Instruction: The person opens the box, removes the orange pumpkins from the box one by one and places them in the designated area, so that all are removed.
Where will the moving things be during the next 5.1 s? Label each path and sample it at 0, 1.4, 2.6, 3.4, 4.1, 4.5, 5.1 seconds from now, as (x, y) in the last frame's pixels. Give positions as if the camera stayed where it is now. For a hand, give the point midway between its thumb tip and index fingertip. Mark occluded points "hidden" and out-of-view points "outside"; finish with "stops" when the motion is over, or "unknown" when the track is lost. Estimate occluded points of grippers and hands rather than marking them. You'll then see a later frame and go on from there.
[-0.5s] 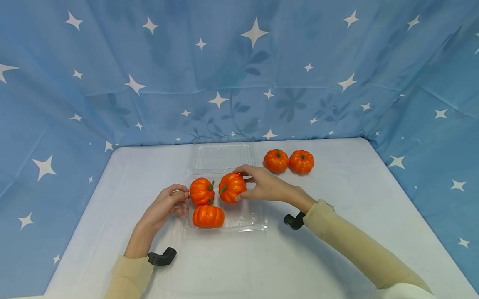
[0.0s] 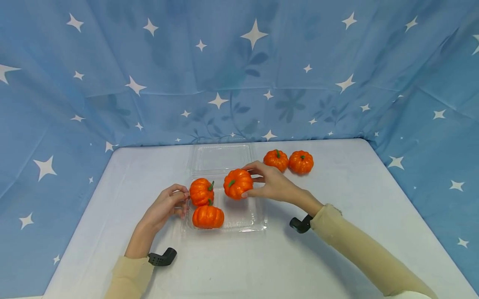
small orange pumpkin: (238, 184) (272, 178) (282, 181) stops
right hand: (246, 184) (284, 180) (294, 183) (292, 179) (297, 174) (300, 172) (279, 178)

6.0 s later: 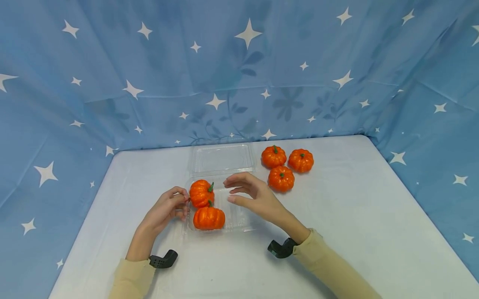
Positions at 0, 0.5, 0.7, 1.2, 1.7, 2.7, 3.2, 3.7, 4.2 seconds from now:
small orange pumpkin: (209, 218) (209, 218) (209, 218) (209, 218) (209, 218) (219, 207) (231, 200) (253, 183) (271, 174)
right hand: (231, 190) (220, 197) (218, 202) (214, 212) (213, 215) (224, 206) (238, 202) (262, 186) (281, 178)

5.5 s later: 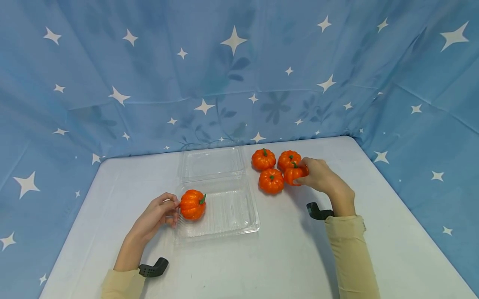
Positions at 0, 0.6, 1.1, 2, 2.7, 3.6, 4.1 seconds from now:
right hand: (301, 174) (299, 172) (296, 172) (286, 159) (263, 168) (224, 189) (214, 199)

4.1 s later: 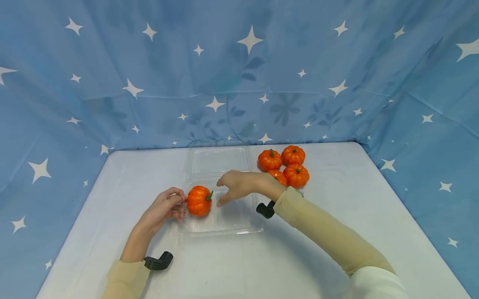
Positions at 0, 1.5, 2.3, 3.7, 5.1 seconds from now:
small orange pumpkin: (199, 201) (207, 216) (206, 215) (227, 202) (278, 191)
right hand: (220, 196) (204, 216) (209, 213) (233, 201) (284, 191)

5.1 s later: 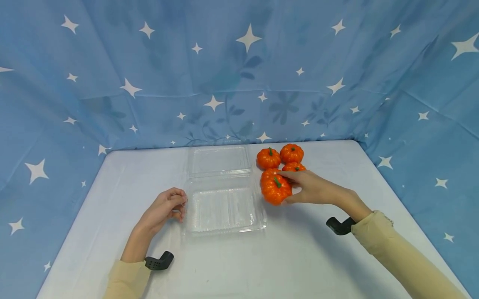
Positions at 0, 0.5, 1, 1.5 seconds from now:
small orange pumpkin: (277, 189) (293, 191) (296, 196) (295, 197)
right hand: (284, 189) (299, 190) (301, 195) (302, 197)

